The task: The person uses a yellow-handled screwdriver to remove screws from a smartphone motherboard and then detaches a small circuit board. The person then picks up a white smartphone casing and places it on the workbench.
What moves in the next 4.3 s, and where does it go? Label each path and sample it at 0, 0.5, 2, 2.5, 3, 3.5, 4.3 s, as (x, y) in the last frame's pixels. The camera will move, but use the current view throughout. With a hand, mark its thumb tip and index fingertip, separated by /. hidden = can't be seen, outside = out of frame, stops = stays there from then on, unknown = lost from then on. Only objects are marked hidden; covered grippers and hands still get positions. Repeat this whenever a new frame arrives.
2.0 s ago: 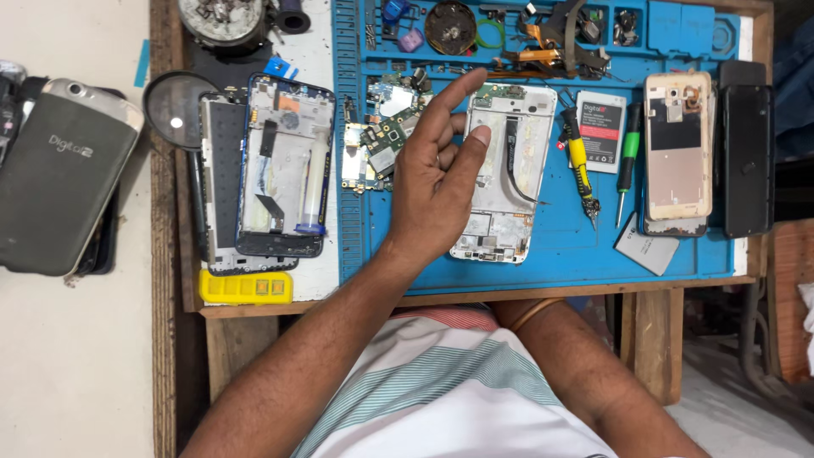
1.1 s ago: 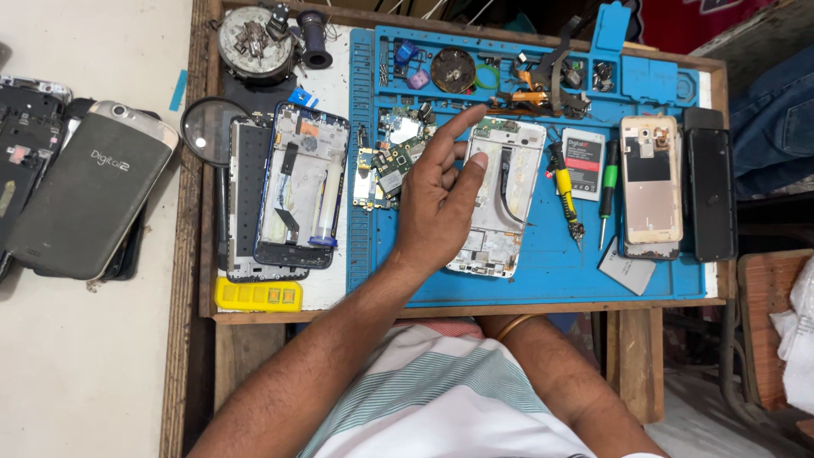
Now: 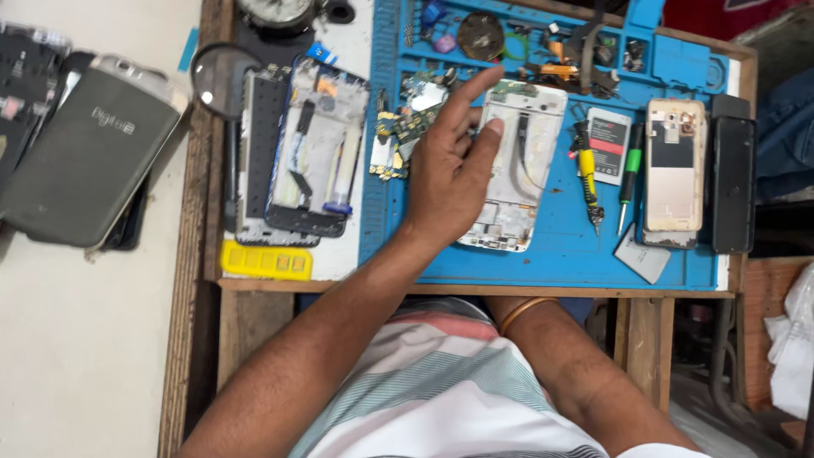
white smartphone frame with black ribbon cable: (514, 165) (517, 157) (515, 169) (433, 107) (433, 109) (548, 225) (550, 240)
small dark flex strip with metal end: hidden hidden hidden hidden (536, 249) (526, 226) (512, 193)
left hand: (501, 122)/(498, 69) (502, 122)/(495, 72) (498, 132)/(495, 78) (393, 55)/(391, 39) (402, 67)/(380, 15) (530, 187)/(526, 110) outside
right hand: (472, 225)/(469, 213) (454, 254)/(450, 247) (450, 251)/(450, 248) (471, 308)/(472, 298) (564, 284)/(569, 269) (563, 296)/(568, 239) (557, 261)/(551, 236)

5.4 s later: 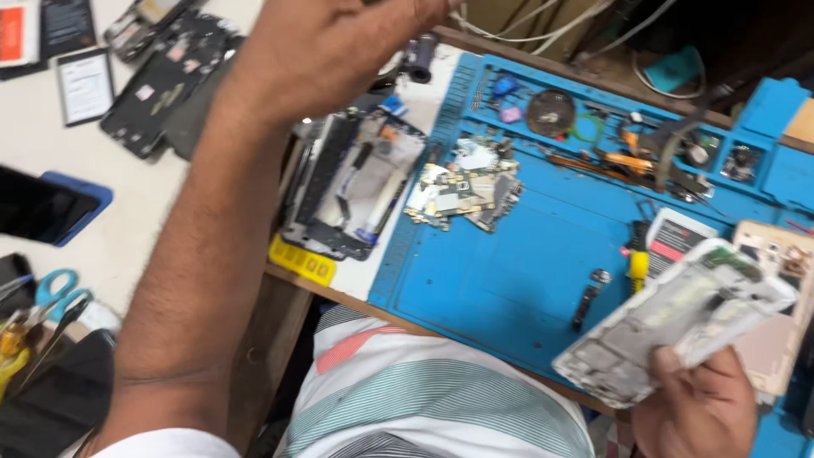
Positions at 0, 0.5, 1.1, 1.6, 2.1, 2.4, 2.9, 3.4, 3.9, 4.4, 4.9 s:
white smartphone frame with black ribbon cable: (674, 324) (589, 271) (574, 263) (586, 273) (580, 276) (583, 280) (566, 289) (563, 279) (573, 251) (545, 213) (549, 222)
white glue tube with blue cap: (385, 201) (385, 201) (350, 127) (321, 67) (426, 109) (446, 122) stops
left hand: (435, 21)/(438, 1) (368, 115)/(366, 89) (350, 156)/(352, 101) (339, 101)/(319, 40) (414, 95)/(399, 65) (429, 157)/(423, 108) (422, 150)/(419, 87) (466, 171)/(462, 118) (547, 254)/(563, 220) (524, 222)/(529, 190) (531, 233)/(532, 196)
right hand: (661, 353)/(677, 306) (581, 291)/(598, 251) (576, 291)/(585, 247) (586, 302)/(592, 264) (583, 305)/(586, 264) (574, 311)/(588, 273) (567, 316)/(569, 289) (560, 317)/(567, 276) (584, 309)/(591, 257) (562, 310)/(583, 267) (550, 308)/(561, 288)

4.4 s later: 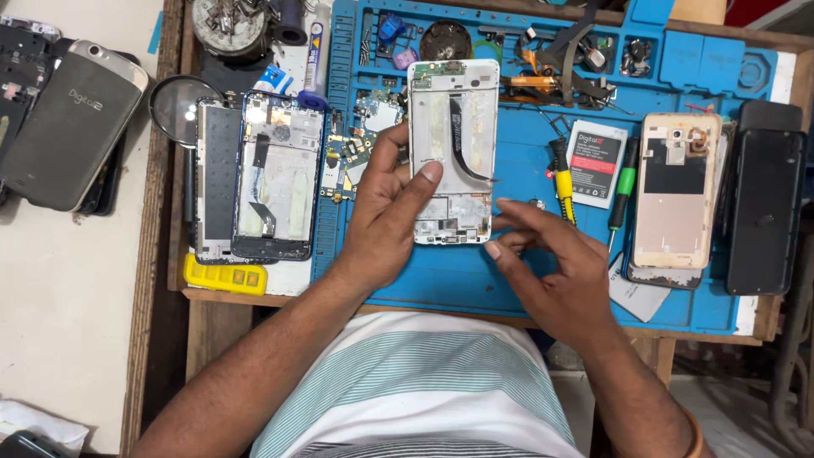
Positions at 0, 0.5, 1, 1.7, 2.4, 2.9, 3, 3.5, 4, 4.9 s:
white smartphone frame with black ribbon cable: (453, 151) (461, 160) (455, 159) (463, 162) (453, 160) (435, 151) (424, 146) (390, 135) (406, 141) (474, 166)
tiny metal phone component: hidden hidden hidden hidden (530, 237) (510, 235) (501, 243) (470, 230) hidden hidden
left hand: (432, 171)/(432, 127) (442, 181)/(436, 132) (435, 179)/(427, 130) (441, 186)/(434, 135) (434, 181)/(423, 130) (419, 176)/(407, 128) (408, 171)/(395, 122) (375, 164)/(356, 113) (376, 161)/(380, 115) (438, 200)/(436, 136)
right hand: (494, 250)/(506, 199) (482, 250)/(488, 227) (489, 250)/(502, 234) (494, 250)/(499, 239) (537, 244)/(539, 231) (518, 249)/(524, 233) (510, 253)/(512, 236) (553, 229)/(576, 178) (501, 249)/(497, 199) (498, 251)/(519, 195)

